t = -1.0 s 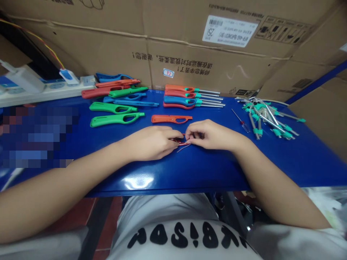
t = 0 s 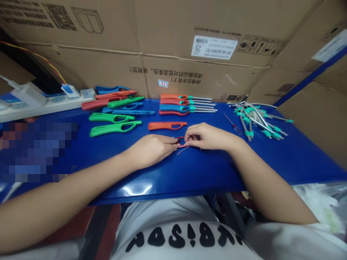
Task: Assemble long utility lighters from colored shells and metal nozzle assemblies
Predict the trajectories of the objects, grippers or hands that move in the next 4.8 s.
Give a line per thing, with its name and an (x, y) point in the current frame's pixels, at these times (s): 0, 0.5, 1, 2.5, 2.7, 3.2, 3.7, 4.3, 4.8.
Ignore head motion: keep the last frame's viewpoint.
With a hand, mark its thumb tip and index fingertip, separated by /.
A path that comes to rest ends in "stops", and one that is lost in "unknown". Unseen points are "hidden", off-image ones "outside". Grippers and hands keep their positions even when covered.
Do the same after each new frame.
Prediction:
teal plastic trigger: hidden hidden hidden (192, 132) (184, 137) (179, 141) stops
left hand: (176, 150)/(180, 151) (173, 147)/(178, 146) (172, 144)/(179, 143) (175, 148)/(178, 136) (174, 148)/(176, 138) (176, 148)/(173, 141) (176, 148)/(173, 141) (175, 148)/(175, 139) (178, 142)/(173, 146)
right hand: (190, 143)/(188, 146) (205, 119)/(202, 117) (244, 120)/(244, 117) (197, 134)/(197, 134) (191, 138)/(191, 140) (186, 141)/(186, 144) (185, 142)/(187, 144) (183, 144)/(184, 148) (183, 149)/(183, 139)

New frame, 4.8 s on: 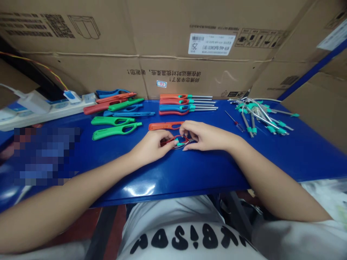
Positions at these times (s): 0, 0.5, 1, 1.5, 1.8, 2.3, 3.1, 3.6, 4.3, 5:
left hand: (179, 142)/(174, 146) (178, 141)/(176, 144) (173, 144)/(179, 137) (172, 148)/(180, 147) (172, 147)/(181, 147) (173, 148)/(181, 146) (173, 147)/(182, 147) (173, 147)/(182, 146) (173, 147)/(184, 146) (173, 148)/(181, 147)
right hand: (184, 148)/(183, 139) (191, 142)/(191, 142) (193, 143)/(191, 138) (195, 145)/(192, 146) (192, 144)/(193, 147) (192, 142)/(190, 144) (191, 142)/(190, 145) (190, 145)/(193, 146) (191, 145)/(188, 146) (189, 146)/(186, 147)

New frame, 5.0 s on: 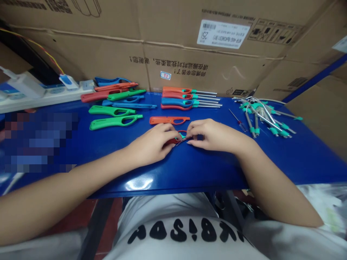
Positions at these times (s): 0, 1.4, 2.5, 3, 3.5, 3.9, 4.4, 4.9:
small teal plastic piece: hidden hidden hidden hidden hidden hidden (251, 104) (205, 108)
left hand: (174, 143)/(182, 143) (176, 143)/(179, 145) (175, 143)/(178, 146) (176, 140)/(181, 141) (174, 138)/(181, 138) (173, 139)/(179, 132) stops
right hand: (191, 142)/(187, 143) (191, 143)/(184, 142) (189, 145)/(185, 144) (197, 130)/(193, 128) (262, 107)/(259, 106) (247, 114)/(244, 109) (247, 106)/(247, 103) (200, 111)/(209, 110)

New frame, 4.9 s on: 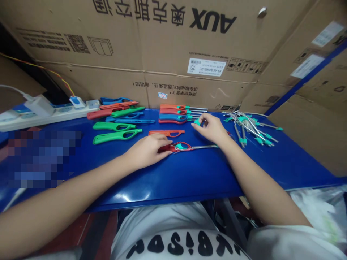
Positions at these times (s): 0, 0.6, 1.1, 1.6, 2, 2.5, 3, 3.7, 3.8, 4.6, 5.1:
red lighter shell with metal nozzle: (180, 147) (180, 147) (181, 147) (181, 147) (180, 147) (172, 148) (176, 149) (174, 146) stops
small silvery igniter: hidden hidden hidden hidden (194, 122) (166, 130) (167, 133) (165, 135) (165, 134) (169, 136) (169, 137)
left hand: (171, 151)/(174, 145) (171, 151)/(173, 146) (171, 151)/(174, 147) (170, 151)/(174, 148) (176, 149)/(178, 132) (171, 135)/(172, 131) (173, 133)/(166, 137) (168, 136)/(164, 137) (168, 136)/(164, 137) (172, 139)/(169, 138) (173, 140)/(170, 140)
right hand: (193, 125)/(201, 124) (227, 126)/(232, 126) (247, 119)/(248, 119) (244, 121)/(246, 122) (195, 117)/(195, 117) (176, 147)/(175, 142) (183, 157)/(179, 153) (176, 142)/(179, 141) (175, 138)/(179, 138) (175, 136)/(175, 139) (176, 135)/(176, 139)

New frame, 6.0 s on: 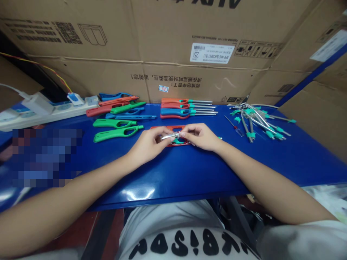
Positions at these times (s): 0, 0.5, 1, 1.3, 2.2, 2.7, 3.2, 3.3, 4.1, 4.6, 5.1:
small silvery igniter: (171, 136) (172, 137) (172, 136) (172, 135) (172, 134) (172, 135) (174, 136) (175, 134) (174, 134) (170, 134) (167, 144)
left hand: (175, 139)/(173, 137) (176, 140)/(175, 139) (176, 139)/(175, 137) (176, 138)/(177, 136) (176, 139)/(177, 133) (176, 138)/(176, 134) (178, 140)/(179, 135) (178, 139)/(179, 134) (178, 139)/(178, 134) (173, 139)/(170, 134) (167, 147)/(164, 144)
right hand: (178, 134)/(182, 138) (179, 134)/(182, 138) (178, 133)/(182, 137) (179, 132)/(183, 135) (178, 130)/(184, 136) (178, 129)/(184, 135) (178, 131)/(184, 136) (178, 130)/(184, 136) (177, 131)/(184, 135) (179, 124)/(184, 133) (183, 120)/(187, 131)

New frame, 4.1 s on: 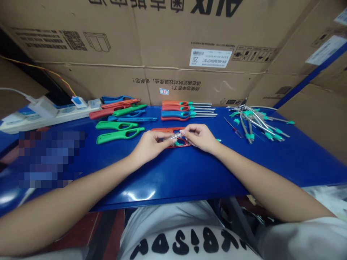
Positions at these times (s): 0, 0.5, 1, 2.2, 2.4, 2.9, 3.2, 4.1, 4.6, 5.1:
small silvery igniter: (175, 136) (171, 136) (168, 145) (172, 147) (172, 146) (174, 145) hidden hidden hidden hidden
left hand: (178, 141)/(179, 136) (174, 140)/(171, 136) (168, 148)/(165, 146) (168, 150)/(170, 148) (167, 149)/(164, 152) (174, 147)/(176, 143) (176, 155)/(184, 148) stops
right hand: (178, 132)/(184, 137) (180, 126)/(184, 135) (183, 122)/(187, 132) (179, 144)/(177, 137) (179, 143)/(177, 136) (186, 133)/(185, 132) (192, 143)/(189, 142) (193, 142)/(190, 145) stops

